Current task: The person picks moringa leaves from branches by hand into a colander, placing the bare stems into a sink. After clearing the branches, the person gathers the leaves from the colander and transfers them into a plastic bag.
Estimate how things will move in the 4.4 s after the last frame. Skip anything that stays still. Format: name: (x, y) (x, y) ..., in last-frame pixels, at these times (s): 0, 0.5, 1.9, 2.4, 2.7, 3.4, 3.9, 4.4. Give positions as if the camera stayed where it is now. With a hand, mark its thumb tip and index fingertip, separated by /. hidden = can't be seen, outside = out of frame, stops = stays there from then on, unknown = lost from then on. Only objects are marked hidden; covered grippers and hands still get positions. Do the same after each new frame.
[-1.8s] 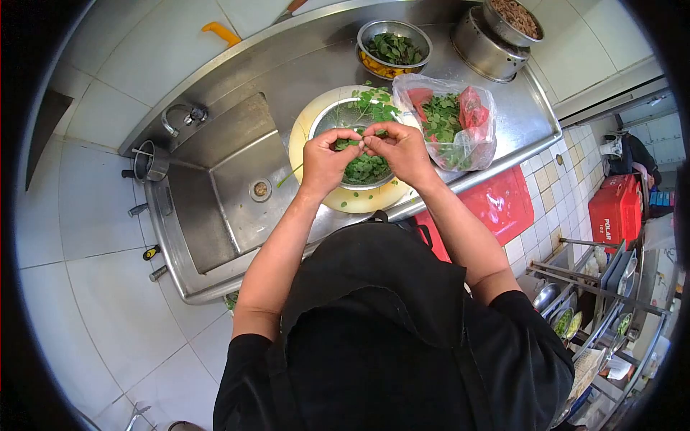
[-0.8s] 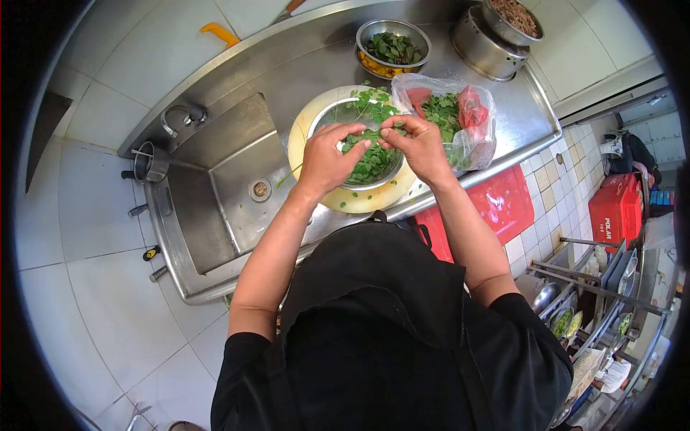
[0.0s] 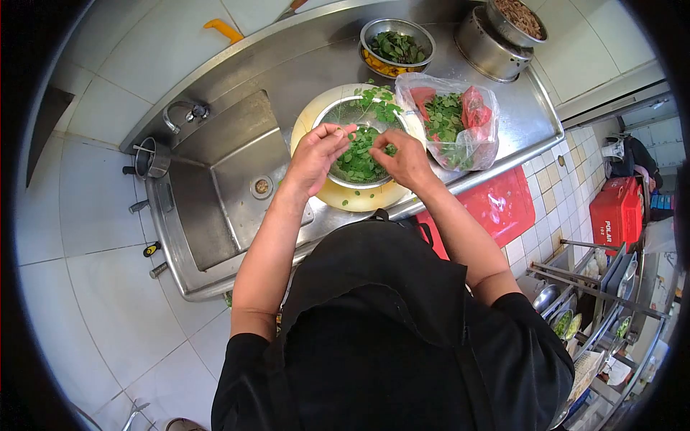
leafy moringa branch: (371, 106) (371, 106) (371, 106) (377, 92) (372, 104) (379, 113) (366, 116) (322, 105)
left hand: (340, 131)/(346, 132) (339, 131)/(345, 130) (331, 134)/(330, 130) (358, 114)/(357, 113) (344, 127)/(343, 123) (352, 144)/(349, 140) (342, 148)/(340, 145) (307, 141)/(306, 141)
right hand: (384, 150)/(380, 147) (369, 138)/(370, 128) (378, 159)/(379, 155) (415, 155)/(416, 149) (415, 128)/(421, 118) (368, 146)/(366, 141) (380, 150)/(380, 148) (391, 143)/(388, 141)

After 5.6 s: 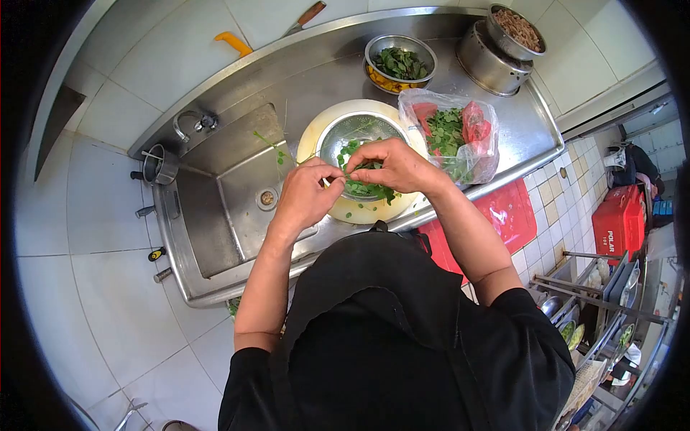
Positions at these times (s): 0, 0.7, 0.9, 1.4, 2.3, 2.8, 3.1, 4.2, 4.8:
leafy moringa branch: (356, 179) (368, 195) (354, 197) (329, 175) (351, 120) (347, 109) (366, 122) (347, 174) (191, 227)
left hand: (343, 182)/(342, 177) (340, 192)/(341, 189) (328, 195)/(329, 191) (293, 183)/(295, 179) (349, 137)/(347, 141) (337, 135)/(336, 137) (336, 153)/(337, 149) (327, 183)/(325, 178) (205, 261)/(206, 260)
right hand: (358, 180)/(352, 170) (372, 175)/(371, 172) (381, 168)/(379, 165) (391, 145)/(389, 139) (394, 156)/(395, 157) (405, 152)/(408, 148) (392, 138)/(401, 105) (387, 164)/(386, 164) (383, 125)/(381, 118)

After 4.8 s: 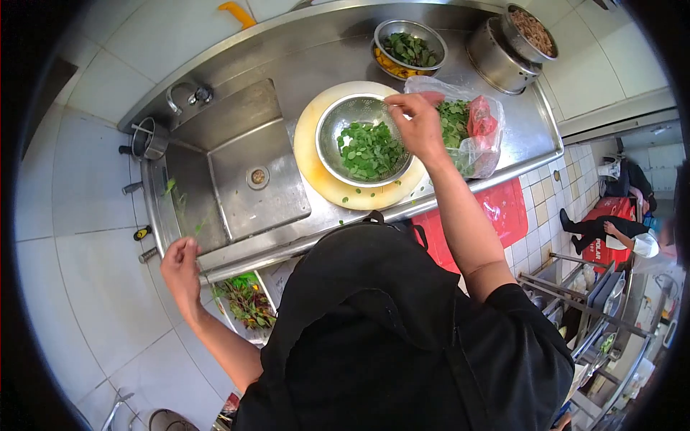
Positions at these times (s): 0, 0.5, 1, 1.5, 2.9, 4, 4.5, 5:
large leafy moringa branch: hidden hidden hidden hidden (506, 126) (457, 117) (463, 130) (460, 120)
left hand: (193, 242)/(195, 241) (208, 317)/(210, 321) (193, 284)/(180, 290) (173, 262)/(159, 264) (186, 229)/(169, 220) (402, 146)/(400, 112) (447, 125)/(444, 124) (431, 108)/(425, 108)
right hand: (391, 109)/(389, 102) (457, 136)/(457, 133) (434, 181)/(439, 180) (417, 129)/(416, 124) (528, 119)/(525, 121) (447, 134)/(448, 125) (490, 137)/(505, 134) (521, 141)/(521, 139)

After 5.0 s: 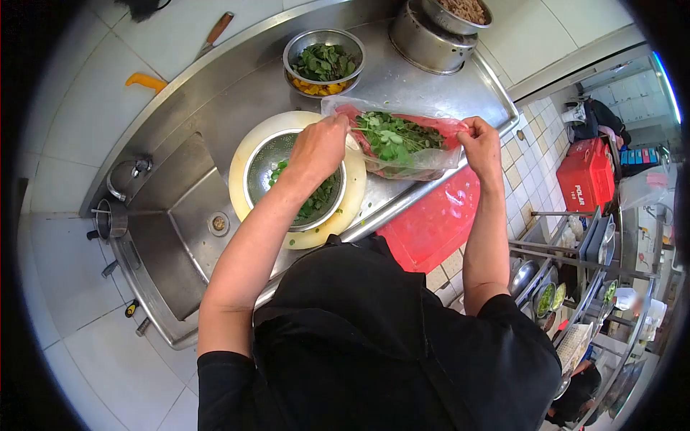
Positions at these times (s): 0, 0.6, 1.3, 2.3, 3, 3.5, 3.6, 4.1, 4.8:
large leafy moringa branch: (383, 134) (346, 121) (288, 85) (281, 129) (274, 144) (273, 134) (259, 133) (294, 154) (291, 152)
clear and red plastic bag of moringa: (399, 140) (411, 148) (401, 138) stops
left hand: (346, 130)/(341, 132) (288, 124)/(287, 126) (224, 198)/(237, 201) (255, 237)/(258, 231) (259, 214)/(257, 215) (251, 209)/(252, 211) (238, 206)/(241, 208) (275, 198)/(269, 193) (294, 219)/(293, 211)
right hand: (461, 132)/(461, 129) (475, 145)/(474, 141) (421, 130)/(428, 115) (260, 223)/(260, 207) (269, 217)/(274, 214) (298, 209)/(300, 206) (311, 202)/(313, 199) (321, 199)/(318, 192) (301, 215)/(299, 207)

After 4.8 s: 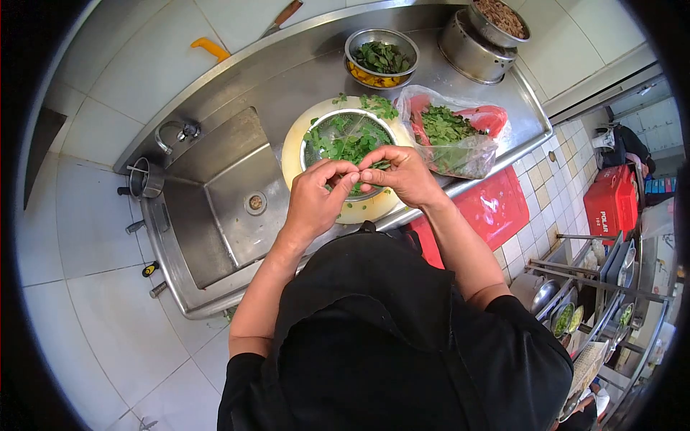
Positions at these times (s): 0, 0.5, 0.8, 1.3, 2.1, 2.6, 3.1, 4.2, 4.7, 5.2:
left hand: (357, 177)/(357, 171) (335, 176)/(330, 175) (284, 217)/(282, 220) (219, 310)/(210, 299) (364, 157)/(364, 148) (360, 149)/(357, 145) (370, 149)/(365, 141) (364, 156)/(365, 155) (343, 124)/(351, 124) (327, 126)/(335, 123)
right hand: (364, 175)/(362, 169) (365, 168)/(364, 164) (370, 154)/(367, 152) (381, 120)/(359, 140) (389, 127)/(365, 144) (372, 145)/(366, 137) (375, 143)/(369, 142) (377, 158)/(377, 156) (373, 157)/(374, 151) (336, 142)/(342, 139)

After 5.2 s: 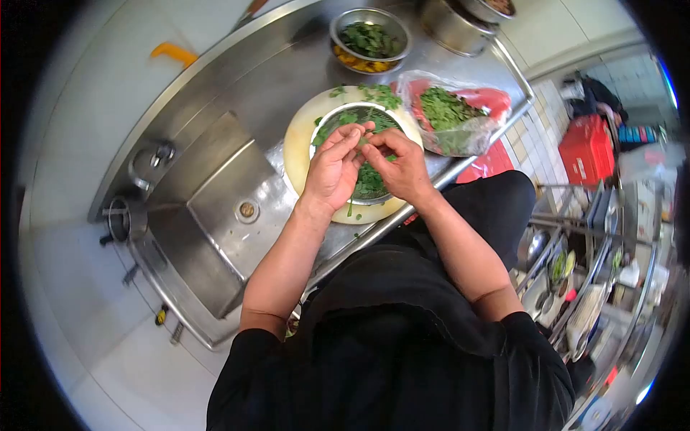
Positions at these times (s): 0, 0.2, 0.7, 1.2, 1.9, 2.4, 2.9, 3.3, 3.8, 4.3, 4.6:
large leafy moringa branch: (356, 116) (356, 116) (356, 116) (358, 135) (396, 122) (420, 143) (423, 181) (425, 188) (405, 178) (364, 120) (373, 121)
left hand: (352, 132)/(360, 128) (288, 165)/(294, 155) (271, 372)/(252, 373) (354, 170)/(343, 171) (361, 167)/(353, 165) (373, 172)/(367, 166) (378, 189)/(374, 185) (372, 197)/(369, 194) (339, 202)/(339, 200) (339, 158)/(331, 158) (366, 155)/(355, 140)
right hand: (366, 150)/(369, 145) (387, 149)/(393, 146) (388, 150)/(382, 147) (388, 163)/(390, 158) (378, 164)/(369, 152) (388, 174)/(382, 164) (401, 171)/(395, 167) (401, 163)/(396, 159) (413, 143)/(408, 137) (416, 121)/(408, 118) (413, 139)/(404, 132)

